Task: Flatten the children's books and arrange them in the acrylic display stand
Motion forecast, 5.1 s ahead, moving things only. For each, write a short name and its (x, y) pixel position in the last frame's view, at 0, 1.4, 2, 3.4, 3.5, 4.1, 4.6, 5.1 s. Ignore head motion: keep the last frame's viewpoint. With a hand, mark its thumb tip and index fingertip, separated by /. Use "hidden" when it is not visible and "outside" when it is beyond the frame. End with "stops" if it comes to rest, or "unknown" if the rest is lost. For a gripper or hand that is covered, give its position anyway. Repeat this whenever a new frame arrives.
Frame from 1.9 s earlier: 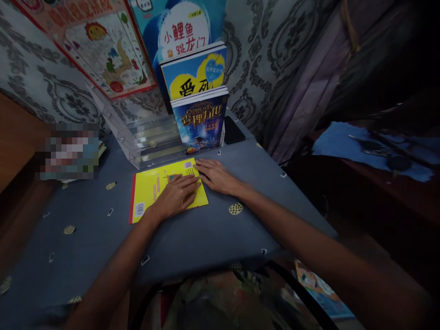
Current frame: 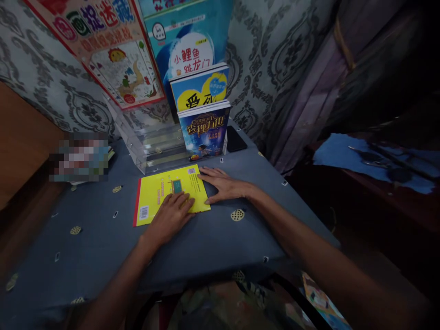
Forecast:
yellow children's math workbook: (171, 194) (170, 191) (165, 193) (178, 206) (178, 205) (178, 207) (173, 209) (174, 207)
left hand: (194, 213)/(195, 201) (186, 206)/(190, 203) (175, 195)/(177, 198) (150, 189)/(147, 192) (150, 191)/(149, 191) (159, 192)/(161, 184) (192, 184)/(184, 181) (194, 181)/(187, 181)
right hand: (204, 204)/(194, 175) (192, 186)/(188, 172) (192, 178)/(187, 184) (186, 176)/(185, 174) (188, 177)/(185, 175) (196, 177)/(189, 169) (199, 171)/(196, 168) (200, 166)/(194, 163)

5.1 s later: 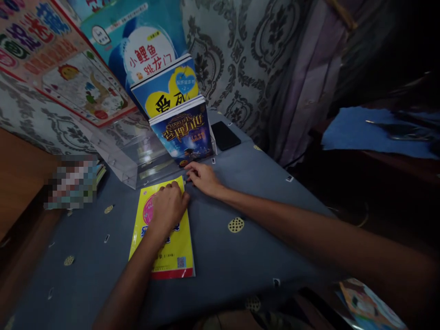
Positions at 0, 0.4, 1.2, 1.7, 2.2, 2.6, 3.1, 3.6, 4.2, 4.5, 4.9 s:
yellow children's math workbook: (162, 225) (161, 226) (163, 227) (163, 227) (163, 227) (163, 226) (161, 214) (159, 214) (158, 217) stops
left hand: (183, 191)/(177, 192) (178, 191)/(177, 196) (177, 190)/(176, 199) (179, 191)/(177, 198) (183, 263)/(185, 220) (183, 273)/(183, 230) (182, 254)/(181, 218) (179, 253)/(184, 243) (178, 255)/(185, 243) (176, 255)/(182, 242) (143, 202)/(145, 197)
right hand: (189, 173)/(182, 171) (191, 174)/(181, 169) (191, 175)/(179, 167) (190, 179)/(176, 169) (190, 183)/(178, 178) (187, 185)/(176, 177) (181, 182)/(173, 179) (181, 187)/(174, 185) (178, 240)/(173, 212) (181, 252)/(171, 214) (168, 235)/(163, 211)

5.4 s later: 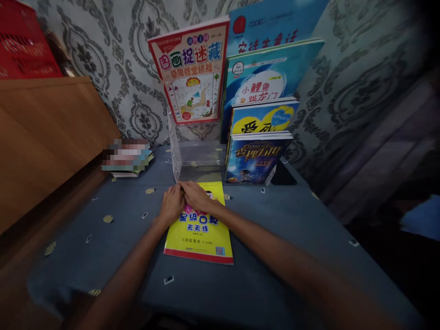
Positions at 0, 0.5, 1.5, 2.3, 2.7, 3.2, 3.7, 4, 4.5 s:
left hand: (182, 195)/(184, 189) (183, 195)/(185, 187) (195, 193)/(197, 192) (219, 198)/(225, 191) (219, 198)/(224, 191) (191, 184)/(190, 190) (188, 190)/(189, 188) (193, 189)/(191, 188) (204, 189)/(206, 188)
right hand: (184, 193)/(176, 183) (196, 195)/(190, 189) (221, 195)/(212, 188) (225, 194)/(213, 184) (226, 195)/(213, 185) (226, 196)/(214, 186) (222, 197)/(212, 191) stops

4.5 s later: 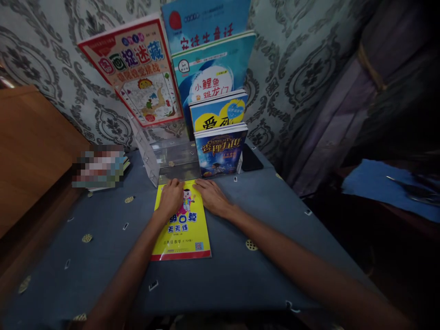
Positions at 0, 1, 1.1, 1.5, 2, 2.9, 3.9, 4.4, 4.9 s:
left hand: (182, 188)/(184, 186) (191, 189)/(197, 181) (191, 189)/(197, 181) (192, 188)/(198, 182) (192, 188)/(198, 182) (193, 193)/(199, 188) (193, 205)/(204, 199) (191, 206)/(204, 203) (192, 208)/(205, 205)
right hand: (197, 194)/(190, 188) (207, 192)/(195, 184) (207, 193)/(195, 185) (212, 202)/(197, 194) (211, 204)/(197, 198) (208, 206)/(196, 207) (213, 216)/(195, 216) stops

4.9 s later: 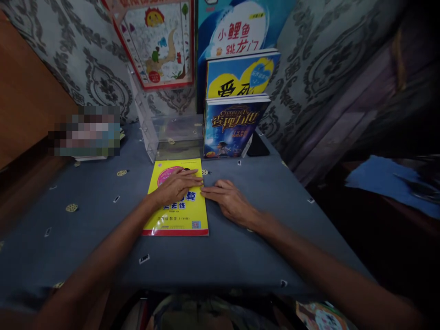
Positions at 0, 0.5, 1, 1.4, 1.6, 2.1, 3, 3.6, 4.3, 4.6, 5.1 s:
left hand: (192, 185)/(205, 184) (192, 187)/(205, 186) (191, 188)/(205, 189) (191, 193)/(206, 194) (190, 192)/(207, 194) (193, 195)/(205, 199) (187, 221)/(205, 221) (188, 231)/(205, 228) (179, 253)/(194, 230) (178, 254)/(192, 232) (172, 256)/(184, 234)
right hand: (214, 196)/(194, 194) (215, 199)/(197, 199) (217, 205)/(195, 203) (215, 211)/(196, 210) (215, 211)/(196, 211) (214, 216)/(198, 218) (221, 237)/(204, 240) (219, 240)/(201, 239) (210, 243)/(196, 239) (207, 245)/(188, 238) (210, 242)/(192, 240)

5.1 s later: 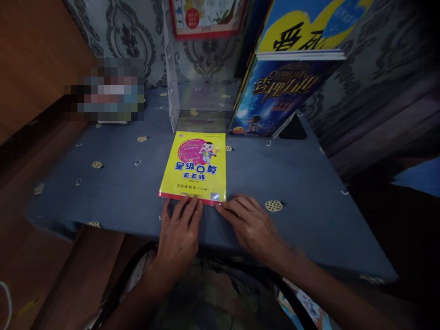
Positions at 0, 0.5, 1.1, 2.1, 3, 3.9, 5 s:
left hand: (191, 220)/(203, 203) (185, 219)/(198, 202) (177, 216)/(188, 201) (165, 210)/(173, 197) (170, 194)/(172, 189) (171, 183)/(174, 185) (183, 145)/(183, 144)
right hand: (230, 214)/(211, 209) (228, 211)/(211, 209) (210, 209)/(196, 205) (173, 194)/(163, 196) (173, 184)/(164, 185) (180, 160)/(166, 160) (196, 142)/(187, 139)

